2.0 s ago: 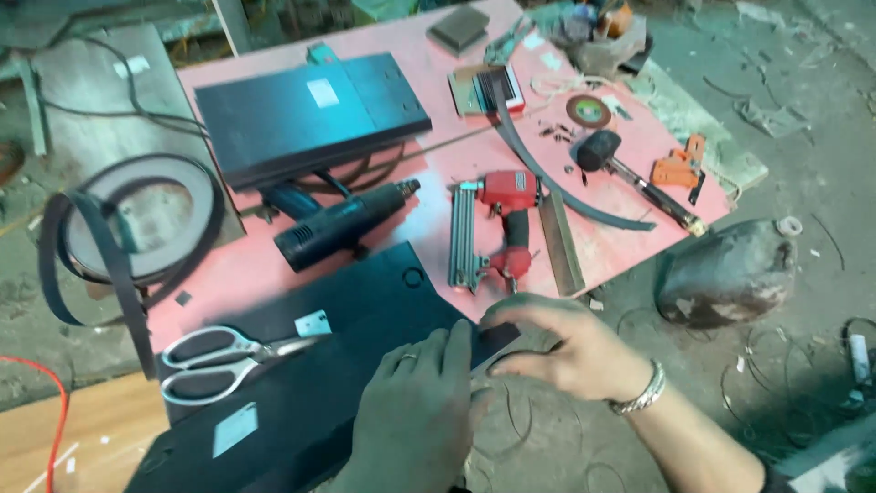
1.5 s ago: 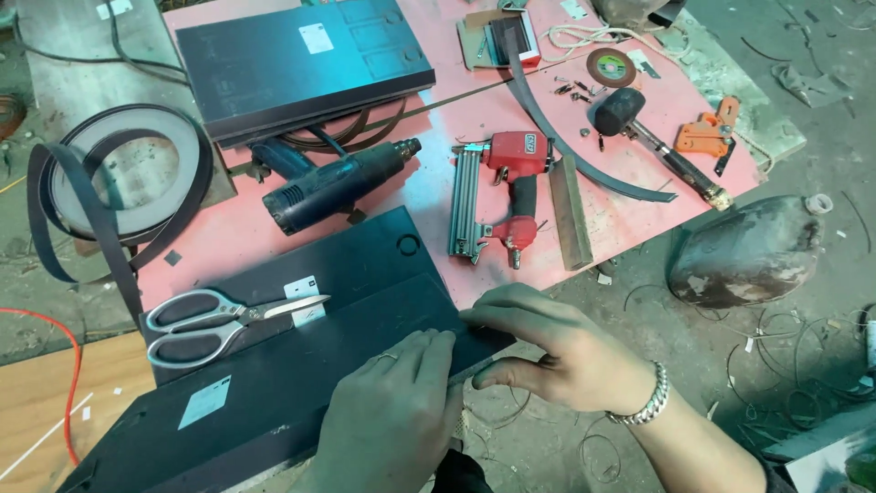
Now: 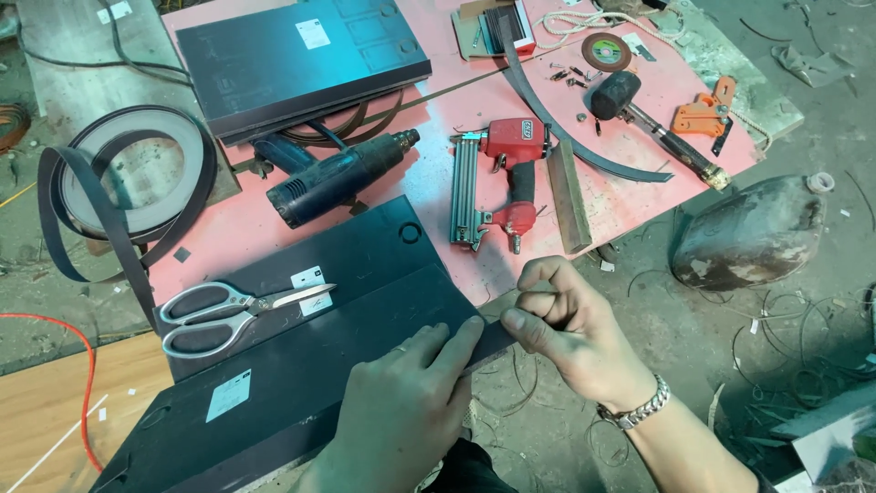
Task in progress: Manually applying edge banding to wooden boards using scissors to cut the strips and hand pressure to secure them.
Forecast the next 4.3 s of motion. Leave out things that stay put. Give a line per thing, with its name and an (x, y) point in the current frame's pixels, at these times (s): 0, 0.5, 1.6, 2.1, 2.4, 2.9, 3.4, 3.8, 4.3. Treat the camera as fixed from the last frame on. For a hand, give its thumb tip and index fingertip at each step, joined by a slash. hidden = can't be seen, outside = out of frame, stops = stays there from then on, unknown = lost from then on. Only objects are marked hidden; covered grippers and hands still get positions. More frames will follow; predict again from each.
black board with edge banding: (297, 393) (301, 392) (266, 394) (281, 387) (275, 387) (272, 381) (210, 353) (229, 350) (290, 340)
left hand: (476, 372)/(478, 321) (481, 373)/(489, 329) (454, 363)/(444, 329) (405, 425)/(380, 383) (416, 432)/(386, 376) (412, 435)/(394, 374) (273, 343)/(259, 322) (276, 337)/(259, 320) (232, 354)/(229, 325)
right hand: (510, 318)/(519, 298) (508, 321)/(518, 305) (486, 348)/(480, 332) (469, 395)/(464, 348) (466, 397)/(455, 341) (464, 379)/(454, 354) (430, 296)/(423, 278) (375, 286)/(369, 272) (435, 278)/(438, 258)

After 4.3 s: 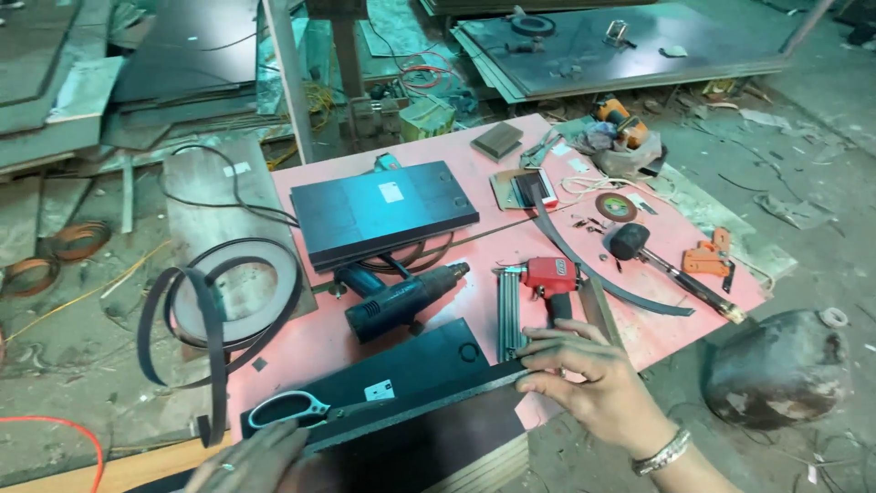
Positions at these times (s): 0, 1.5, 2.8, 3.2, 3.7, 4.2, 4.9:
black board with edge banding: (383, 445) (448, 455) (435, 486) outside outside stops
silver scissors: (326, 412) (326, 412) outside outside outside outside outside
left hand: (315, 459)/(310, 430) outside outside/(231, 488) outside outside outside outside
right hand: (524, 391)/(524, 374) (623, 398)/(605, 369) outside outside outside outside outside

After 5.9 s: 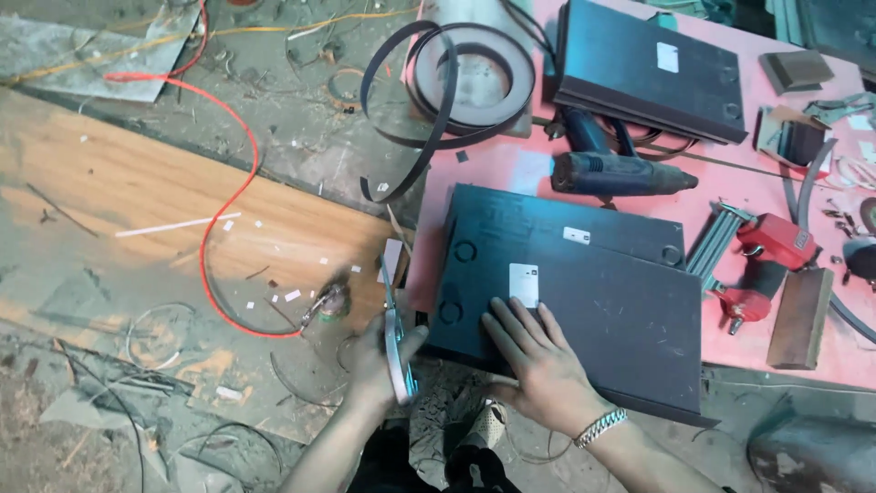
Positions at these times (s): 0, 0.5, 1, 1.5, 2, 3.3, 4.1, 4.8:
black board with edge banding: (568, 315) (581, 317) (586, 318) (586, 318) (591, 324) (612, 272) (618, 280) (622, 285)
silver scissors: (393, 326) (393, 325) (338, 334) (403, 288) (437, 293) (424, 363) (460, 310) (466, 319)
left hand: (422, 330)/(408, 313) (413, 330)/(406, 319) (342, 377)/(329, 319) (431, 299)/(411, 272) (457, 309)/(434, 292) (437, 386)/(403, 303) (463, 339)/(449, 265) (459, 342)/(453, 281)
right hand: (484, 394)/(485, 316) (435, 291)/(428, 300) (403, 241)/(399, 232) (539, 357)/(528, 373) (595, 362)/(590, 369) (596, 270)/(606, 237) (607, 285)/(619, 255) (605, 284)/(624, 262)

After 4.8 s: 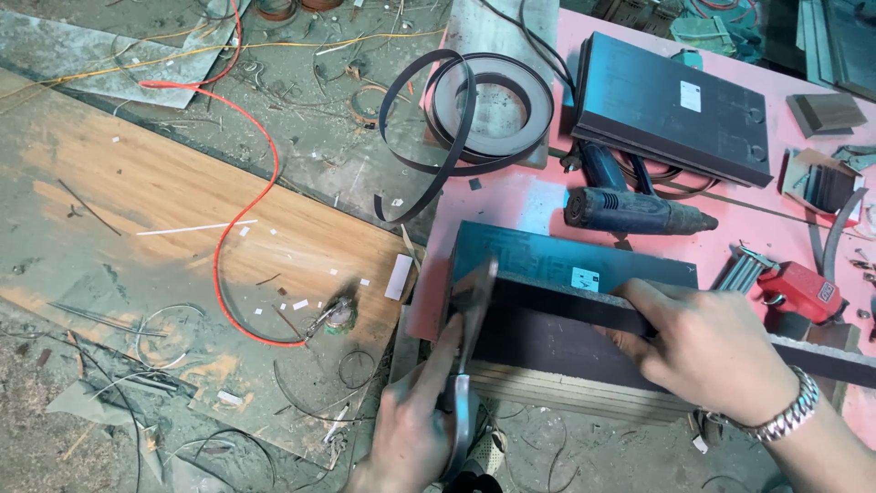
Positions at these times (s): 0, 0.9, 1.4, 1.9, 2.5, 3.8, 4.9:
black board with edge banding: (630, 336) (657, 356) (606, 305) (649, 317) (606, 315) (693, 103) (706, 113)
silver scissors: (464, 363) (424, 291) (411, 302) (401, 299) (412, 234) (626, 29) (583, 292)
left hand: (456, 385)/(453, 324) (473, 333)/(450, 279) (415, 292)/(443, 290) (408, 281)/(429, 283) (411, 231)/(433, 226) (629, 47)/(615, 31) (483, 299)/(461, 280)
right hand: (611, 334)/(633, 312) (496, 323)/(485, 287) (475, 319)/(484, 296) (507, 264)/(495, 269) (692, 344)/(732, 304) (770, 128)/(789, 122) (760, 403)/(752, 384)

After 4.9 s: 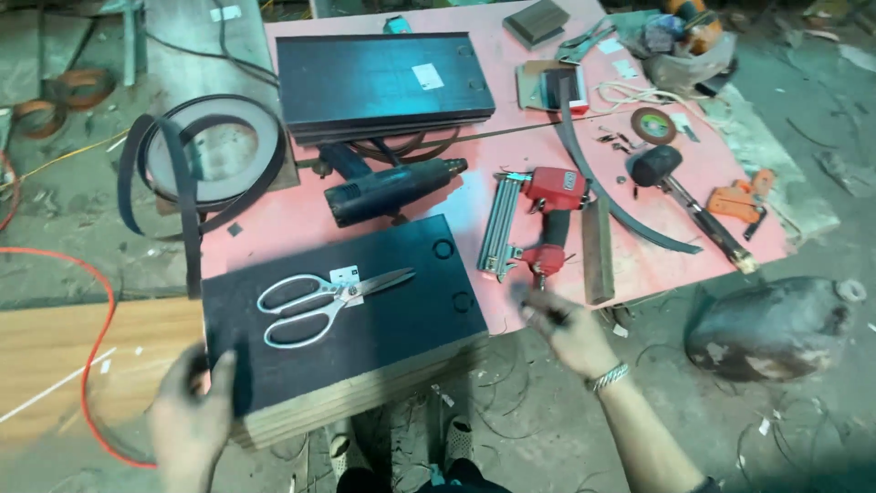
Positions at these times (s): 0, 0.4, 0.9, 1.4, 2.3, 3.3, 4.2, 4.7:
left hand: (228, 357)/(210, 346) (212, 420)/(225, 415) (215, 419)/(229, 420) (198, 417)/(231, 442) (196, 444)/(211, 408) (169, 459)/(188, 416) (166, 480)/(171, 455) unknown
right hand: (524, 314)/(523, 297) (490, 338)/(486, 331) (487, 334)/(486, 338) (491, 327)/(497, 355) (482, 367)/(489, 339) (472, 367)/(492, 328) (614, 300)/(614, 287) (678, 255)/(674, 243)

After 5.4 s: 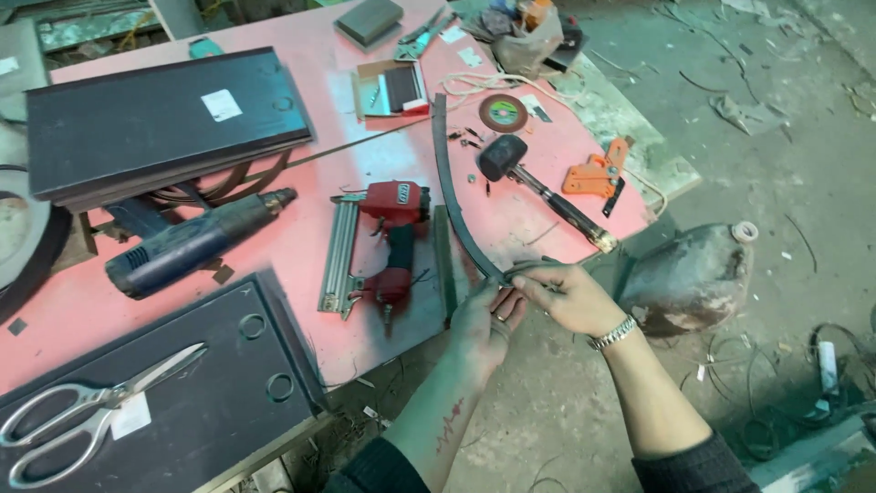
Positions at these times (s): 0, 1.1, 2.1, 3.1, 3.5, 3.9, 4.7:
black edge banding strip: (450, 205) (474, 198) hidden (553, 317) outside outside (192, 492)
bundle of black edge banding strips: (452, 210) (473, 205) (483, 200) (444, 221) stops
left hand: (494, 277)/(500, 276) (497, 286)/(501, 293) (463, 296)/(492, 313) (263, 300)/(321, 284) unknown
right hand: (519, 283)/(504, 277) (518, 261)/(513, 260) unknown

